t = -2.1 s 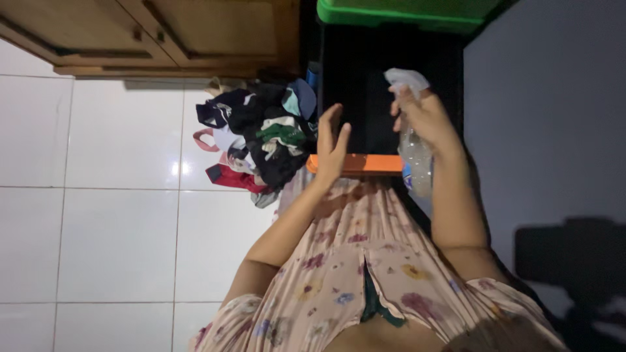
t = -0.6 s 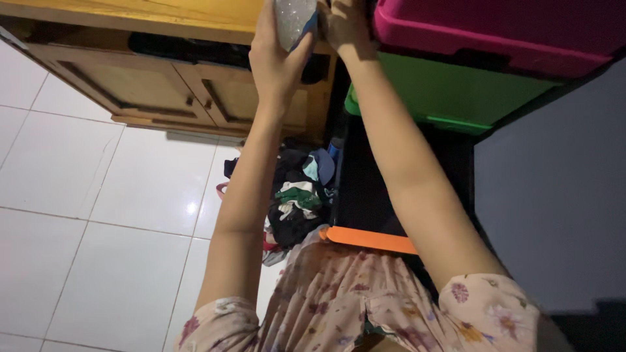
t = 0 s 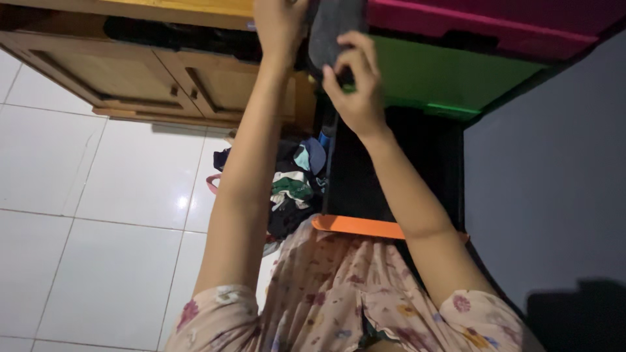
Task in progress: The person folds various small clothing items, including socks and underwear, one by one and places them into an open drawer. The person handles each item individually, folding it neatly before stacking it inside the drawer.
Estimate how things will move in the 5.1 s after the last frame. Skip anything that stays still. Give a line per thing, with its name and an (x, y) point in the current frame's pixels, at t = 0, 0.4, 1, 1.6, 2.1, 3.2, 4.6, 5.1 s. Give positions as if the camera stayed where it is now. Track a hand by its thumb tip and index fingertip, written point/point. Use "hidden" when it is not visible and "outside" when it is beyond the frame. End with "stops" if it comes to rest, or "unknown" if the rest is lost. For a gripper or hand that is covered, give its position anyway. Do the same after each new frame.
dark grey cleaning cloth: (335, 35) (389, 105) (388, 182) (369, 134) hidden hidden (370, 190) (368, 221)
right hand: (329, 69)/(343, 70) (389, 138)/(415, 114) (409, 206)/(437, 163) (374, 143)/(378, 129) (359, 122)/(361, 113) (354, 231)/(351, 229) (374, 201)/(367, 193) (374, 231)/(364, 225)

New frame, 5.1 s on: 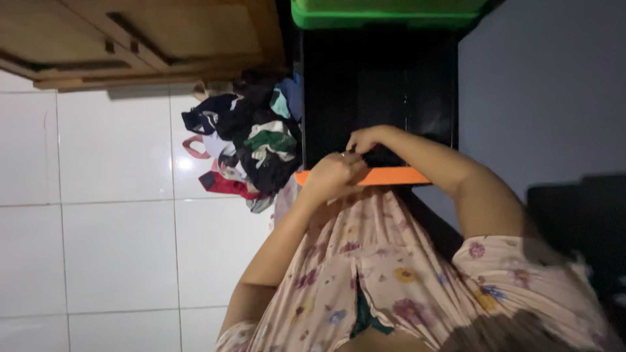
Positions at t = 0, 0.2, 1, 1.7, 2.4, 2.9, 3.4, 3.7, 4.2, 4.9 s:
dark grey cleaning cloth: (352, 149) (354, 127) (357, 135) (360, 142) (372, 69) (401, 57) (377, 83) (379, 107) (383, 157) (395, 113)
right hand: (360, 158)/(350, 154) (372, 121)/(354, 117) (373, 55)/(371, 46) (376, 141)/(360, 138) (390, 76)/(381, 68) (386, 24)/(391, 12) (391, 85)/(389, 77) (387, 119)/(387, 95) (391, 160)/(385, 151) (380, 34)/(390, 15)

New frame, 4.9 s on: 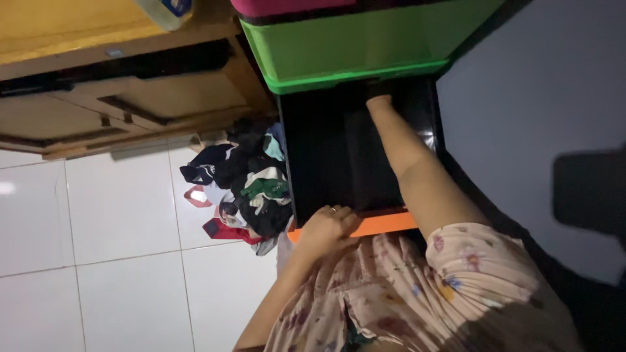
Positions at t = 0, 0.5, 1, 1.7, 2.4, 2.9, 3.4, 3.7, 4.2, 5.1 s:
dark grey cleaning cloth: (383, 143) (387, 111) (379, 187) (381, 150) (382, 112) (383, 137) (381, 192) (380, 192) (330, 191) (321, 149)
left hand: (356, 242)/(353, 218) (358, 242)/(356, 218) (359, 241)/(356, 220) (358, 243)/(353, 220) (357, 244)/(352, 223) (354, 242)/(349, 225) (355, 246)/(349, 226) (353, 245)/(349, 223) (352, 241)/(348, 220) (298, 150)/(285, 138)
right hand: (355, 73)/(361, 54) (371, 117)/(376, 111) (373, 177)/(378, 173) (371, 96)/(381, 92) (371, 126)/(381, 116) (373, 160)/(384, 146) (376, 188)/(383, 196) (372, 191)/(383, 192) (327, 194)/(327, 198) (292, 88)/(286, 72)

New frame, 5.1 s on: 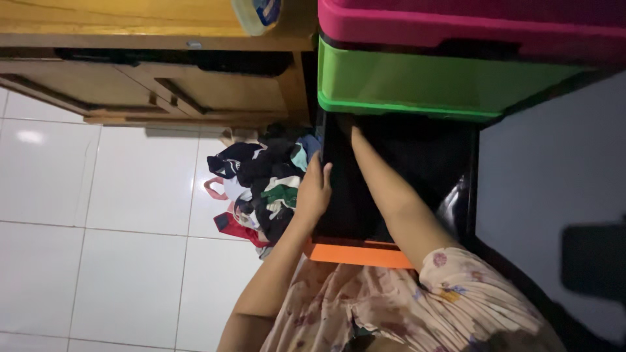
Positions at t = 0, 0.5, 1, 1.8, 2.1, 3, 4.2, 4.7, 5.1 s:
dark grey cleaning cloth: (342, 167) (343, 141) (325, 208) (333, 145) (337, 116) (332, 205) (332, 183) (424, 122) (406, 113)
left hand: (329, 165)/(317, 151) (319, 158)/(314, 146) (309, 158)/(307, 147) (311, 159)/(309, 150) (310, 159)/(309, 149) (303, 155)/(308, 149) (309, 154)/(308, 147) (315, 159)/(307, 150) (324, 160)/(321, 151)
right hand: (329, 104)/(326, 88) (327, 141)/(328, 125) (315, 211)/(305, 204) (335, 94)/(340, 84) (332, 119)/(329, 104) (336, 216)/(326, 203) (329, 201)/(324, 174) (399, 107)/(418, 96) (416, 75)/(416, 62)

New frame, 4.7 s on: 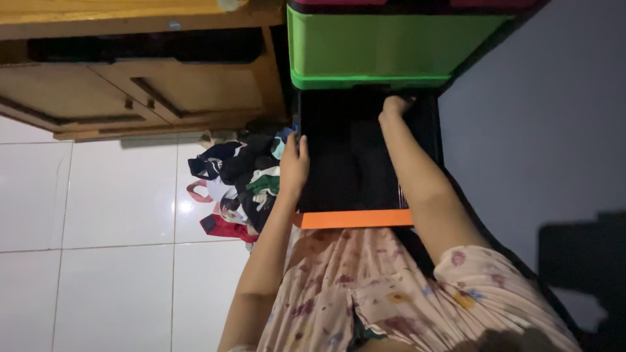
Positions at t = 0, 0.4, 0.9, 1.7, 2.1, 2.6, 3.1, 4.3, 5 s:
dark grey cleaning cloth: (405, 102) (387, 94) hidden hidden hidden hidden (338, 116) (393, 114) (418, 135)
left hand: (304, 137)/(296, 130) (313, 137)/(309, 130) (316, 137)/(312, 130) (318, 140)/(315, 132) (319, 140)/(315, 131) (320, 139)/(316, 131) (314, 139)/(305, 126) (409, 98)/(403, 94) (414, 142)/(416, 122)
right hand: (380, 88)/(397, 77) (395, 56)/(393, 44) (340, 60)/(338, 59) (414, 81)/(405, 66) (386, 66)/(376, 55) (319, 84)/(322, 80) (348, 118)/(342, 117) (458, 173)/(461, 152) (476, 188)/(495, 153)

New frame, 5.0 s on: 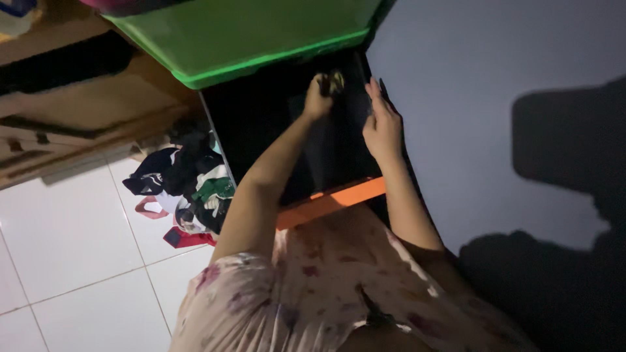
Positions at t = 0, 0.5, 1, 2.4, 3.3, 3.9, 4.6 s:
dark grey cleaning cloth: (333, 84) (358, 160) (336, 117) (351, 136) (356, 146) (288, 174) (252, 138)
left hand: (332, 92)/(326, 72) (355, 170)/(359, 141) (331, 119)/(338, 104) (362, 142)/(362, 117) (350, 162)/(373, 148) (278, 177)/(299, 172) (255, 153)/(249, 139)
right hand: (377, 116)/(375, 75) (369, 116)/(366, 76) (371, 112)/(366, 73) (369, 99)/(373, 63) (352, 89)/(362, 56) (334, 95)/(340, 69) (269, 143)/(262, 128)

